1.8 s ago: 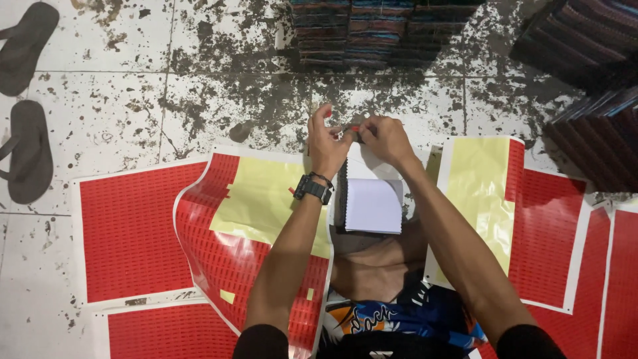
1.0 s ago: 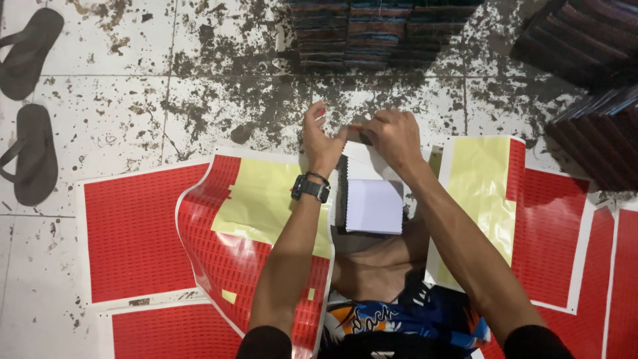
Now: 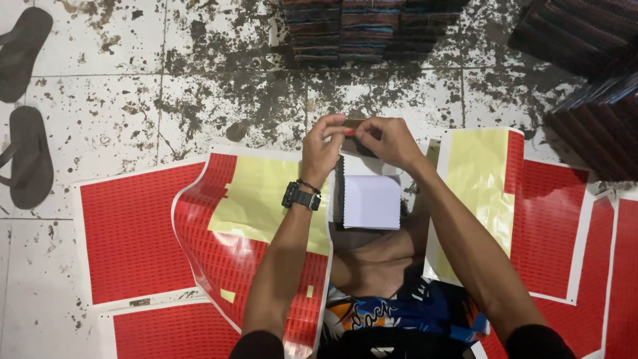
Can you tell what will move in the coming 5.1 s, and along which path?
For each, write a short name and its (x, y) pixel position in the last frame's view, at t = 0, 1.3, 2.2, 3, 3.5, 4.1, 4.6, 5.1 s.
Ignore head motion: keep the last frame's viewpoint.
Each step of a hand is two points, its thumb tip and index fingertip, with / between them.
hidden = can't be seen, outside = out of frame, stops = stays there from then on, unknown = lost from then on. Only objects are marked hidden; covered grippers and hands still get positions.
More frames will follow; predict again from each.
small red sticker: hidden hidden hidden hidden (330, 134) (337, 133) (348, 130) (349, 128)
left hand: (338, 135)/(343, 118) (342, 140)/(346, 124) (325, 120)/(322, 111) (343, 142)/(348, 132) (304, 120)/(306, 103) (296, 119)/(313, 105) (330, 125)/(328, 112) (340, 142)/(347, 131)
right hand: (359, 137)/(359, 136) (366, 124)/(369, 126) (358, 137)/(356, 137) (364, 130)/(364, 120) (357, 131)/(361, 128) (350, 141)/(356, 137) (355, 132)/(355, 133) (356, 131)/(355, 133)

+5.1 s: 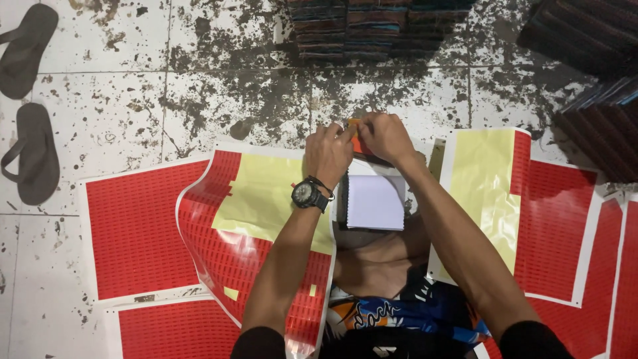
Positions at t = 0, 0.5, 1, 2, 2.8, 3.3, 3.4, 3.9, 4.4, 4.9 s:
small red sticker: hidden hidden hidden (351, 146) (354, 126) (354, 125) (353, 124) hidden hidden hidden
left hand: (346, 140)/(353, 129) (329, 132)/(336, 119) (319, 125)/(323, 117) (353, 103)/(359, 99) (341, 135)/(348, 129) (343, 140)/(349, 130) (339, 137)/(345, 125) (346, 134)/(356, 132) (341, 117)/(351, 123) (334, 110)/(348, 121)
right hand: (363, 129)/(362, 131) (367, 126)/(368, 121) (368, 128)/(373, 124) (360, 151)/(359, 152) (360, 132)/(359, 132) (373, 130)/(371, 121) (373, 127)/(373, 124) (369, 170)/(363, 149) (364, 147)/(367, 132) (373, 145)/(366, 122)

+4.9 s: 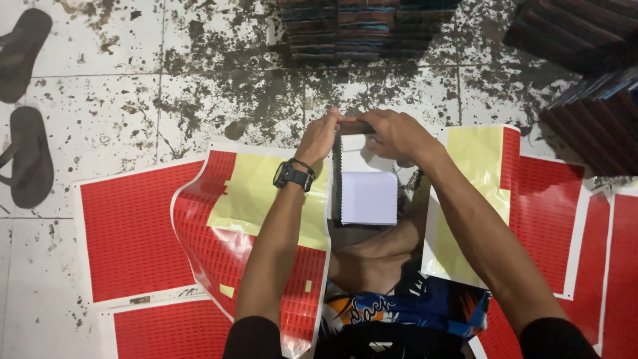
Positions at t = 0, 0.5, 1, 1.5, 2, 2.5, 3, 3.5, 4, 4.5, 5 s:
red sticker sheet with yellow backing strip: (508, 209) (508, 209) (508, 209) (508, 209) (535, 226) (533, 229) (532, 229) (529, 228) (536, 230) (530, 226) (540, 227)
left hand: (332, 109)/(346, 120) (331, 109)/(346, 124) (339, 119)/(352, 131) (435, 171)/(448, 158) (498, 229)/(501, 189) (494, 230)/(495, 188) (494, 231)/(496, 188) (491, 231)/(495, 188) (493, 237)/(498, 197) (487, 237)/(502, 196) (522, 218)/(513, 199)
right hand: (371, 143)/(364, 120) (373, 139)/(372, 129) (365, 233)/(362, 211) (489, 198)/(500, 177) (492, 214)/(518, 206) (490, 216)/(516, 207) (487, 215)/(511, 207) (482, 215)/(505, 205) (494, 217)/(521, 204) (496, 203)/(508, 202) (501, 222)/(512, 208)

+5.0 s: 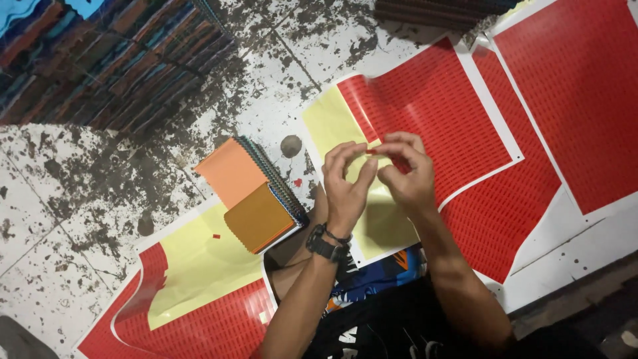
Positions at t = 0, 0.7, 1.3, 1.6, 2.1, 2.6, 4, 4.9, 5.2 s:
red sticker sheet with yellow backing strip: (410, 150) (407, 151) (407, 153) (412, 152) (409, 152) (409, 155) (409, 154) (411, 154) (388, 140)
small red sticker: (372, 152) (363, 148) (356, 145) hidden hidden hidden hidden hidden (304, 125)
small red sticker: hidden hidden hidden hidden (337, 131) hidden (304, 117) (290, 110) (286, 108)
small red sticker: hidden hidden hidden hidden (381, 143) hidden (294, 113) (277, 114) (271, 115)
small red sticker: hidden hidden hidden hidden hidden hidden (364, 141) (318, 162) (302, 170)
left hand: (379, 160)/(368, 145) (377, 174)/(348, 137) (367, 164)/(326, 133) (383, 173)/(340, 134) (368, 159)/(326, 126) (372, 160)/(339, 115) (326, 137)/(295, 114) (365, 151)/(327, 117) (271, 138)/(273, 114)
right hand: (379, 168)/(376, 151) (372, 144)/(377, 141) (374, 145)/(385, 132) (374, 143)/(387, 134) (381, 153)/(384, 139) (370, 140)/(380, 131) (367, 141)/(366, 138) (371, 123)/(372, 122) (325, 176)/(326, 171)

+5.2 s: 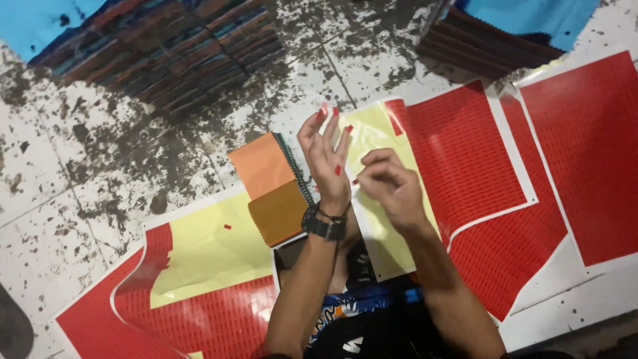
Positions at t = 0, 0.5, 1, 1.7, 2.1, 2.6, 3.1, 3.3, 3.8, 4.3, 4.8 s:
fabric swatch book: (274, 189) (274, 189) (274, 189) (274, 187) (276, 186) (279, 183) (275, 188) (275, 187) (281, 185) (286, 183) (271, 189)
small red sticker: (349, 129) (277, 148) hidden hidden hidden hidden (230, 168) (232, 160) hidden hidden hidden
small red sticker: (336, 111) (260, 128) hidden hidden hidden hidden hidden hidden hidden hidden (227, 171)
small red sticker: (356, 182) (285, 173) (220, 166) (229, 160) (239, 152) hidden hidden hidden hidden hidden hidden
left hand: (318, 134)/(320, 114) (247, 146)/(279, 144) (198, 176)/(200, 162) (232, 173)/(226, 165) (229, 176)/(229, 162) (217, 177)/(201, 156) (224, 180)/(211, 158) (219, 178)/(212, 163) (232, 173)/(229, 162) (216, 180)/(212, 160) (213, 178)/(199, 154)
right hand: (357, 180)/(358, 176) (302, 151)/(300, 144) (231, 167)/(232, 168) (233, 158)/(242, 164) (250, 149)/(245, 140) (246, 155)/(250, 153) (241, 167)/(242, 167) (238, 160)/(242, 161) (251, 160)/(255, 158) (256, 150)/(255, 148) (237, 170)/(237, 168)

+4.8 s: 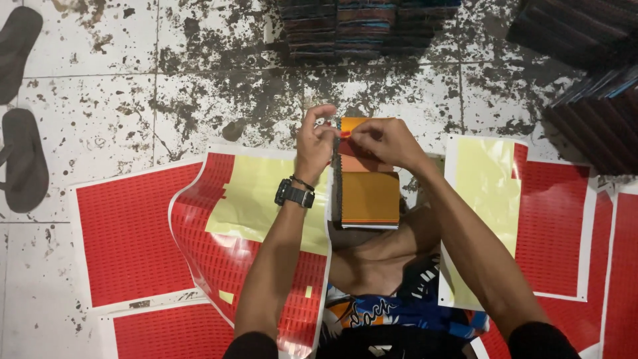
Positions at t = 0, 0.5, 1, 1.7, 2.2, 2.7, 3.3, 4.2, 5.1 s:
small red sticker: hidden hidden hidden hidden (345, 137) (351, 125) hidden hidden hidden
small red sticker: hidden hidden hidden hidden (327, 164) hidden hidden (337, 160) (351, 122)
left hand: (328, 134)/(333, 105) (331, 135)/(340, 120) (335, 142)/(347, 129) (322, 132)/(326, 114) (330, 134)/(323, 107) (336, 134)/(340, 123) (334, 143)/(343, 129) (343, 117)/(350, 103) (347, 134)/(346, 132)
right hand: (357, 140)/(355, 137) (360, 130)/(359, 134) (357, 128)/(357, 128) (363, 129)/(368, 134) (355, 145)/(355, 143) (359, 134)/(358, 134) (351, 136)/(351, 134) (355, 160)/(352, 150) (358, 130)/(355, 128)

